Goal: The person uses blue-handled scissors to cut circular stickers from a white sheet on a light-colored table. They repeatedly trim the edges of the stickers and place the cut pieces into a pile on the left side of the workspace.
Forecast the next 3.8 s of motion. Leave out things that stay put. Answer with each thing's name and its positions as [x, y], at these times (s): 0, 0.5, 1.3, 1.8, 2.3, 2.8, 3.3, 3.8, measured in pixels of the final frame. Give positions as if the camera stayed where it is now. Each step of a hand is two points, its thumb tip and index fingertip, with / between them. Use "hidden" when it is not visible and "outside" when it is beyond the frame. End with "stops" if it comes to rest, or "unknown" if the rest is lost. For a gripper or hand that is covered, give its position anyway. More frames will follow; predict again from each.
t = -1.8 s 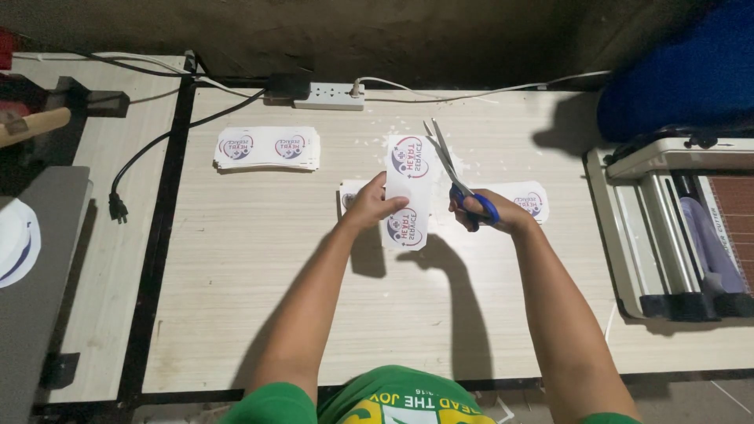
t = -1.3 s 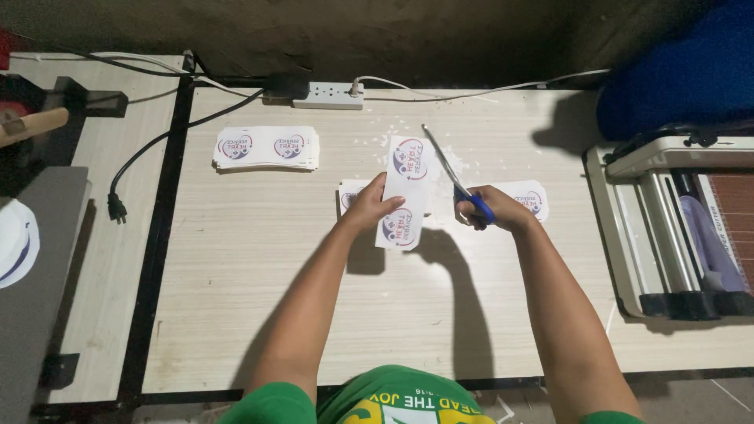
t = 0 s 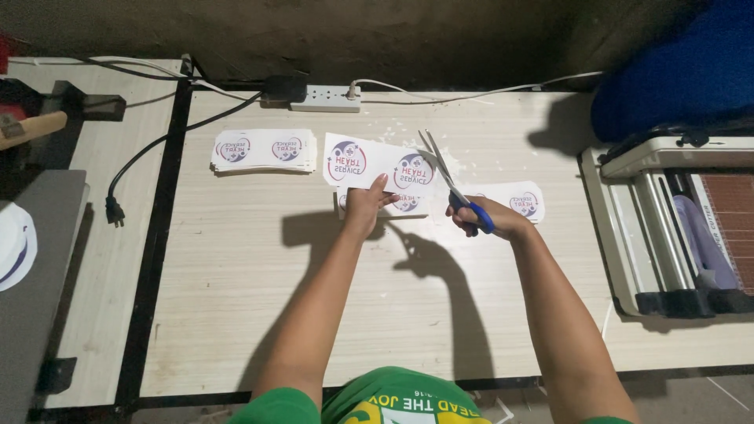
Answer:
blue-handled scissors: [456, 193] [456, 192] [462, 190] [467, 162] [536, 154] [553, 163] [544, 164] [465, 171]
white sheet with two logos: [379, 165] [378, 164] [411, 199] [419, 210] [472, 179] [499, 184] [495, 183] [504, 190]
left hand: [383, 176]/[388, 177] [381, 175]/[384, 173] [402, 205]/[401, 189] [413, 200]/[414, 187] [440, 175]/[442, 166] [472, 177]/[476, 170] [465, 182]/[473, 169] [411, 196]/[411, 178]
right hand: [456, 213]/[449, 215] [455, 212]/[461, 219] [461, 211]/[466, 215] [455, 185]/[455, 180] [511, 167]/[519, 167] [542, 180]/[548, 174] [536, 179]/[542, 172] [472, 182]/[475, 166]

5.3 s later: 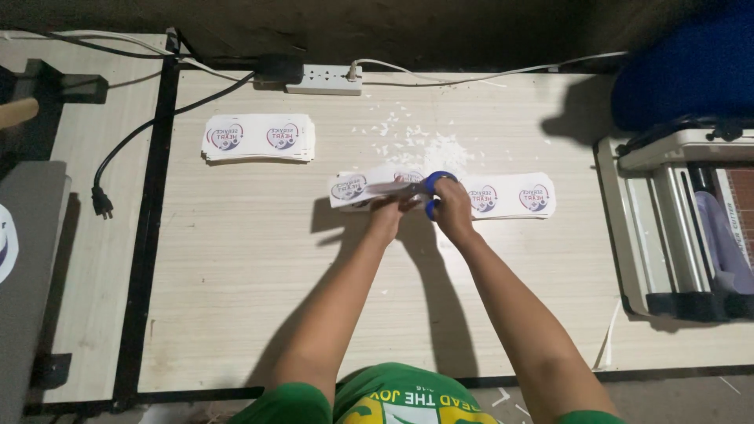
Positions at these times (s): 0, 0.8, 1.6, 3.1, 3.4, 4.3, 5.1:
blue-handled scissors: [417, 188] [438, 202] [453, 192] [460, 191] [458, 189] [460, 178] [550, 162]
white sheet with two logos: [377, 184] [369, 164] [402, 188] [378, 144] [379, 142] [403, 169] [483, 183]
left hand: [403, 183]/[400, 179] [383, 176]/[384, 166] [398, 195]/[392, 166] [382, 159]/[388, 156] [381, 160]/[386, 157] [393, 172]/[392, 159] [455, 181]/[453, 163]
right hand: [432, 191]/[430, 189] [442, 225]/[435, 229] [458, 211]/[449, 214] [469, 210]/[451, 212] [457, 213]/[456, 216] [452, 197]/[456, 204] [522, 176]/[530, 175]

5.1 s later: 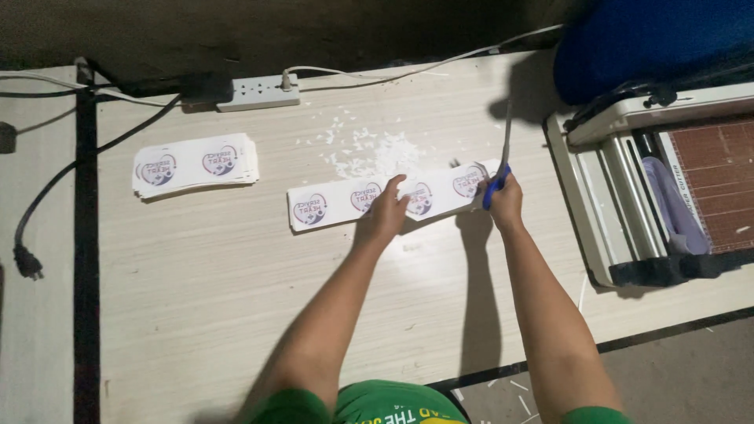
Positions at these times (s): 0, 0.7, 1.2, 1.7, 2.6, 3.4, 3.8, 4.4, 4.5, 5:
blue-handled scissors: [504, 163] [516, 162] [499, 172] [481, 173] [368, 200] [395, 174] [409, 174] [413, 196] [409, 204] [425, 163]
white sheet with two logos: [442, 191] [464, 184] [471, 185] stops
white sheet with two logos: [338, 203] [338, 203] [338, 203] [338, 203] [338, 202] [352, 172] [351, 176] [320, 175] [315, 174] [347, 176]
left hand: [410, 198]/[406, 179] [437, 185]/[432, 169] [461, 209]/[454, 182] [439, 211]/[438, 185] [339, 222]/[336, 219] [335, 190]/[320, 190] [296, 212]/[321, 203] [329, 192]/[335, 187] [325, 192]/[332, 185] [339, 197]/[349, 192]
right hand: [479, 180]/[486, 178] [508, 182]/[516, 172] [495, 188]/[505, 173] [485, 197]/[491, 185] [388, 216]/[382, 203] [396, 184]/[394, 192] [414, 191]/[413, 195] [390, 223]/[406, 205] [396, 224]/[403, 214] [397, 185]/[406, 180]

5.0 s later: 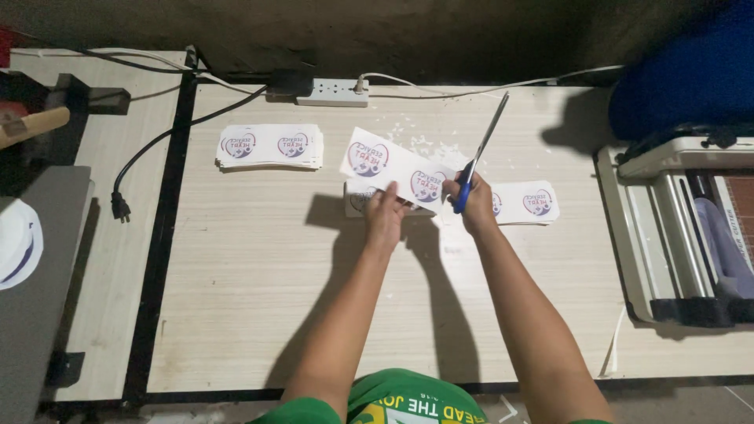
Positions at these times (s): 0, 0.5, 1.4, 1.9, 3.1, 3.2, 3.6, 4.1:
blue-handled scissors: [474, 165] [461, 155] [394, 165] [400, 166] [457, 207] [458, 206] [460, 218] [453, 193]
white sheet with two logos: [398, 172] [398, 186] [396, 180] [401, 181] [387, 170] [387, 170] [388, 173] [389, 197]
left hand: [392, 183]/[400, 181] [358, 190]/[354, 187] [369, 184]/[372, 182] [370, 187]/[373, 188] [377, 176]/[382, 176] [376, 176]/[381, 176] [367, 177]/[364, 174] [375, 174]/[378, 167]
right hand: [445, 181]/[453, 179] [445, 177]/[447, 177] [376, 176]/[382, 182] [383, 181]/[388, 186] [464, 231]/[450, 234] [464, 229]/[450, 234] [452, 231]/[459, 240] [452, 212]/[446, 214]

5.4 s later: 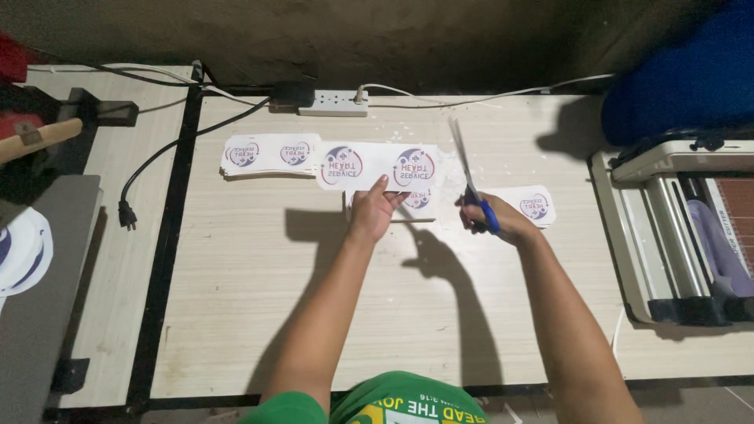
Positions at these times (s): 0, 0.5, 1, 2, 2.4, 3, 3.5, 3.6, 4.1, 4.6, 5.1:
blue-handled scissors: [471, 191] [462, 197] [462, 197] [470, 187] [466, 186] [473, 169] [558, 168] [561, 171] [554, 171] [554, 167] [420, 185]
white sheet with two logos: [378, 166] [382, 166] [383, 167] [414, 192] [415, 193] [422, 219] [493, 197] [497, 195] [499, 189] [513, 198] [513, 198]
left hand: [385, 178]/[392, 184] [388, 177]/[396, 172] [388, 177]/[397, 172] [404, 196]/[396, 174] [405, 197]/[398, 174] [412, 213]/[414, 197] [458, 193]/[456, 181] [464, 188]/[462, 177] [470, 181]/[457, 164] [441, 185]/[440, 176] [381, 210]/[374, 188]
right hand: [465, 203]/[460, 201] [468, 218]/[458, 223] [468, 216]/[456, 223] [479, 203]/[459, 210] [470, 203]/[460, 209] [454, 195]/[460, 191] [530, 185]/[539, 185] [542, 184]/[548, 183] [544, 186]/[550, 180] [542, 180]/[550, 174] [433, 201]/[428, 180]

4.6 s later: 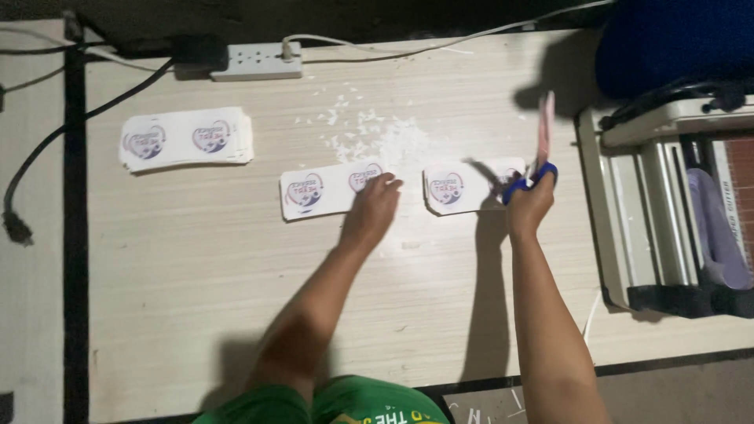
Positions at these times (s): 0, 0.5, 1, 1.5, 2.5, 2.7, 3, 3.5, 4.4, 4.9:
blue-handled scissors: [541, 163] [375, 192] [375, 194] [377, 194] [407, 232] [407, 236] [407, 235] [410, 228] [424, 182] [408, 204]
white sheet with two logos: [335, 187] [335, 187] [354, 201] [350, 199] [331, 172] [335, 174] [335, 172] [355, 195] [377, 209] [341, 172]
left hand: [399, 193]/[398, 181] [328, 225]/[320, 196] [320, 225]/[322, 205] [318, 211]/[317, 209] [318, 193]/[317, 177] [320, 196]/[320, 181] [321, 198]/[322, 183] [335, 214]/[327, 191] [324, 230]/[350, 214] [336, 207]/[346, 203]
right hand: [525, 178]/[535, 171] [392, 211]/[384, 186] [395, 211]/[394, 194] [394, 213]/[394, 201] [413, 263]/[398, 249] [417, 262]/[399, 256] [414, 258]/[400, 257] [418, 256]/[404, 250] [396, 211]/[404, 210] [396, 223]/[397, 226]

